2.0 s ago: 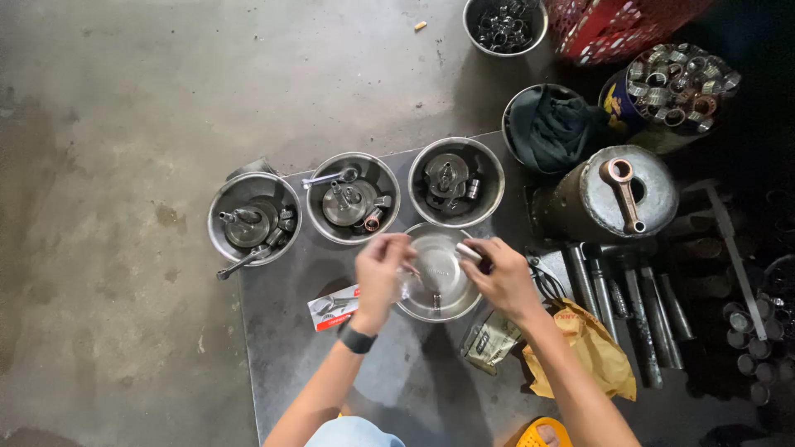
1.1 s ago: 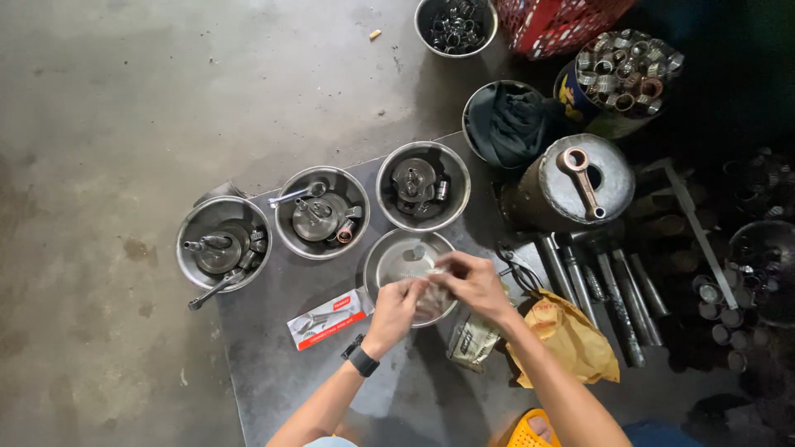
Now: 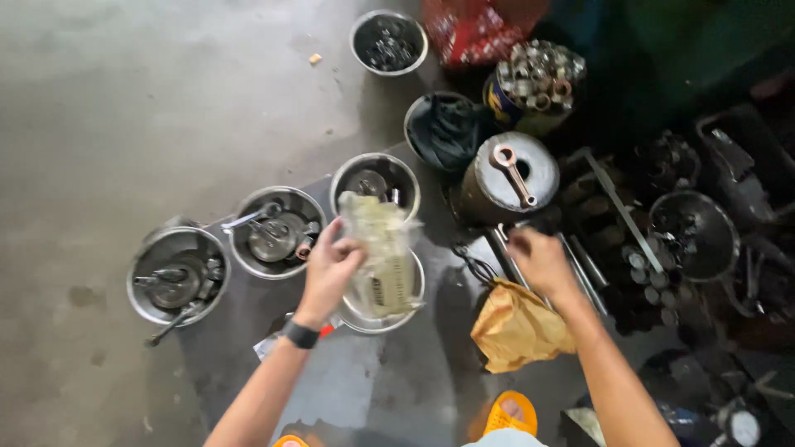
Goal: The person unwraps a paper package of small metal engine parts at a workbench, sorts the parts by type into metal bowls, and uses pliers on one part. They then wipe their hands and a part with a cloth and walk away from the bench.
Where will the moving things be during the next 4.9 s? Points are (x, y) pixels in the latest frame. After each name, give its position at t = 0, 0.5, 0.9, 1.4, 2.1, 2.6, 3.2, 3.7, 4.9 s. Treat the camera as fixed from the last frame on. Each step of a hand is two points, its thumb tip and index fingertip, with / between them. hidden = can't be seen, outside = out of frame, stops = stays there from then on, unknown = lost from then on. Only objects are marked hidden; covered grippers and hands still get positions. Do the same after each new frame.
brown wrapping paper: (519, 329) (495, 343) (494, 306) (445, 275) (368, 242) (368, 243) (408, 266) (396, 299) (389, 291)
printed plastic parts bag: (383, 258) (367, 269) (399, 318) (395, 321) (366, 296) (374, 324) (357, 323) hidden hidden
small clear plastic bag: (363, 236) (354, 252) (383, 282) (372, 270) (359, 256) (349, 260) (333, 267) hidden hidden
left hand: (363, 250)/(350, 220) (352, 257)/(352, 252) (384, 305)/(394, 293) (403, 289)/(406, 264) (350, 272)/(350, 256) (380, 284)/(375, 262) (349, 283)/(359, 264) (380, 292)/(396, 288) (388, 288)/(388, 266)
right hand: (506, 246)/(508, 234) (513, 306)/(512, 296) (524, 274)/(526, 268) (460, 234)/(462, 232) (454, 264)/(453, 262) (374, 269)/(378, 261) (465, 271)/(446, 241) (402, 270)/(402, 259) (410, 280)/(393, 268)

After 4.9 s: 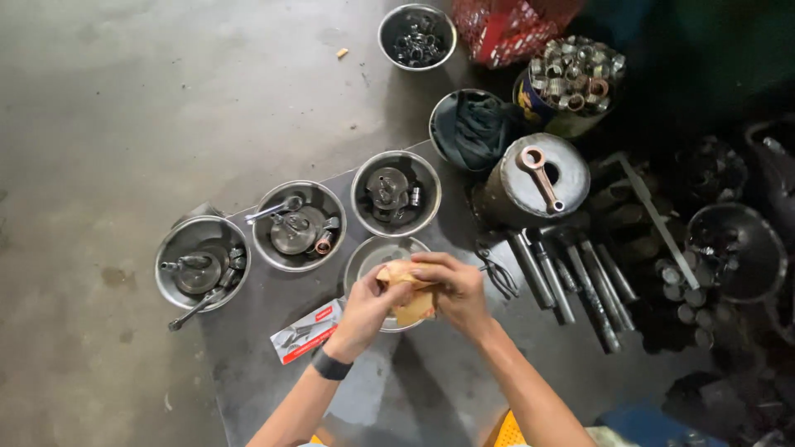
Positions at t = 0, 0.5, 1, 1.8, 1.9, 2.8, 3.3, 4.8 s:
brown wrapping paper: (407, 291) (481, 275) (584, 276) (588, 244) (587, 232) (416, 246) (400, 275) (387, 269)
red and white cardboard box: (306, 332) (306, 332) (306, 332) (306, 332) (306, 332) (306, 332) (306, 332) (295, 300)
left hand: (406, 287)/(407, 265) (476, 283)/(484, 259) (581, 283)/(583, 263) (580, 248)/(584, 223) (575, 232)/(587, 208) (368, 320)/(374, 288) (310, 276)/(305, 278) (304, 323)/(296, 290)
right hand: (428, 281)/(412, 268) (651, 254)/(653, 252) (702, 267)/(708, 273) (727, 244)/(739, 232) (693, 219)/(705, 202) (398, 247)/(397, 241) (390, 286)/(393, 270) (382, 286)/(382, 258)

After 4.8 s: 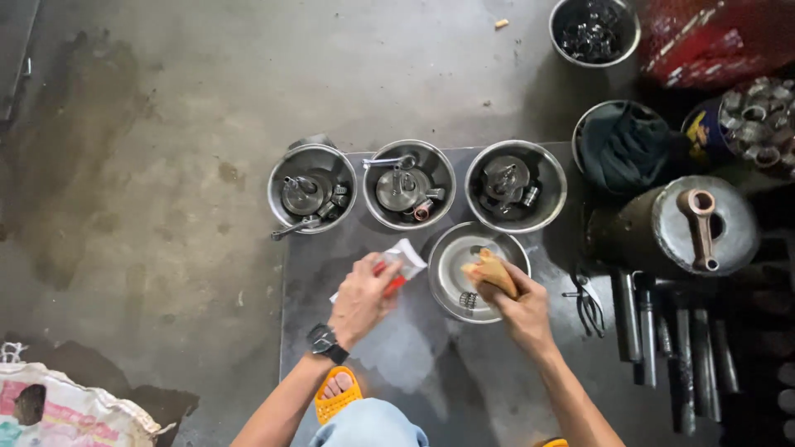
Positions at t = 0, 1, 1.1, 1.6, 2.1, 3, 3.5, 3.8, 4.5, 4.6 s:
brown wrapping paper: (492, 273) (497, 259) (497, 258) (496, 267) hidden hidden hidden hidden hidden hidden
red and white cardboard box: (388, 269) (420, 257) (422, 260) (432, 285) (469, 283) outside hidden hidden hidden hidden
copper-ended connecting rod: (702, 230) (702, 230) (702, 230) (702, 230) (702, 230) (702, 230) (702, 230) (699, 220) (478, 277) (465, 274)
left hand: (391, 294)/(395, 261) (459, 268)/(484, 242) (463, 276)/(487, 246) (474, 305)/(487, 249) (494, 295)/(509, 236) (614, 339)/(643, 276) (510, 309)/(518, 263) (515, 306)/(518, 273) (470, 260)/(483, 275) (457, 262)/(473, 270)
right hand: (482, 288)/(488, 260) (485, 277)/(483, 261) (489, 272)/(485, 258) (494, 276)/(494, 267) (500, 267)/(518, 237) outside (780, 170)/(786, 157) (686, 221)/(694, 209) (486, 266)/(495, 261) (470, 275)/(477, 271)

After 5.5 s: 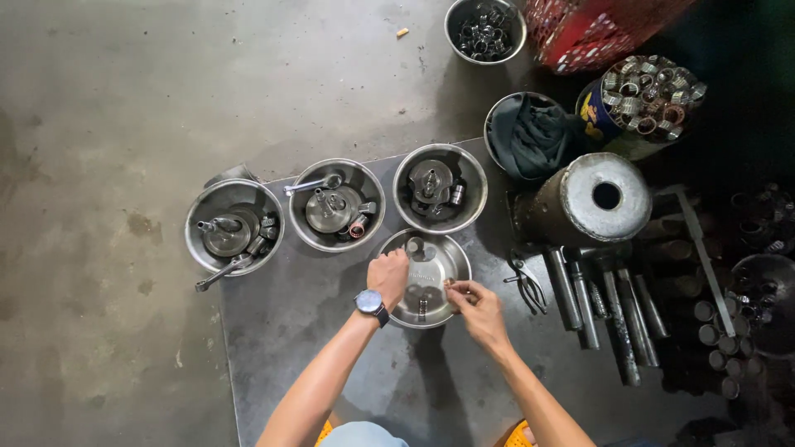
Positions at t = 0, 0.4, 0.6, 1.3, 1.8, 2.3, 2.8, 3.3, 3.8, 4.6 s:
dark metal pliers: (527, 284) (527, 284) (527, 284) (524, 278) (452, 291) (449, 298) (450, 303) stops
silver needle bearing cage: (422, 305) (422, 305) (426, 297) (447, 255) stops
small copper bearing cage: hidden (423, 287) (403, 268) (409, 269) (424, 274) (429, 279) (431, 289) stops
left hand: (397, 263)/(398, 262) (423, 283)/(427, 284) (403, 264)/(407, 268) (408, 273)/(412, 272) (427, 284)/(426, 265) (430, 291)/(431, 272) (421, 283)/(432, 282) (427, 285)/(437, 281) (429, 285)/(436, 282) (431, 288)/(439, 288)
right hand: (451, 293)/(447, 289) (448, 281)/(454, 279) (425, 295)/(442, 282) (519, 294)/(543, 275) (456, 300)/(453, 280) (452, 306)/(456, 305) (449, 311)/(444, 302) (457, 309)/(446, 293) (456, 309)/(449, 298) (462, 314)/(463, 311)

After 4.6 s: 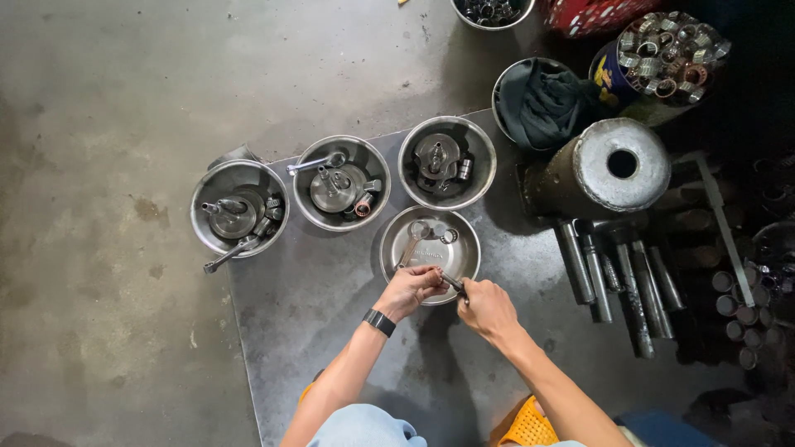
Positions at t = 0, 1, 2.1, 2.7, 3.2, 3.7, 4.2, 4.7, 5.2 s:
right hand: (467, 296)/(468, 293) (460, 298)/(459, 297) (462, 296)/(459, 294) (459, 298)/(458, 297) (458, 295)/(454, 288) (459, 294)/(450, 278) (464, 297)/(466, 292) (462, 297)/(457, 289) (459, 298)/(457, 293)

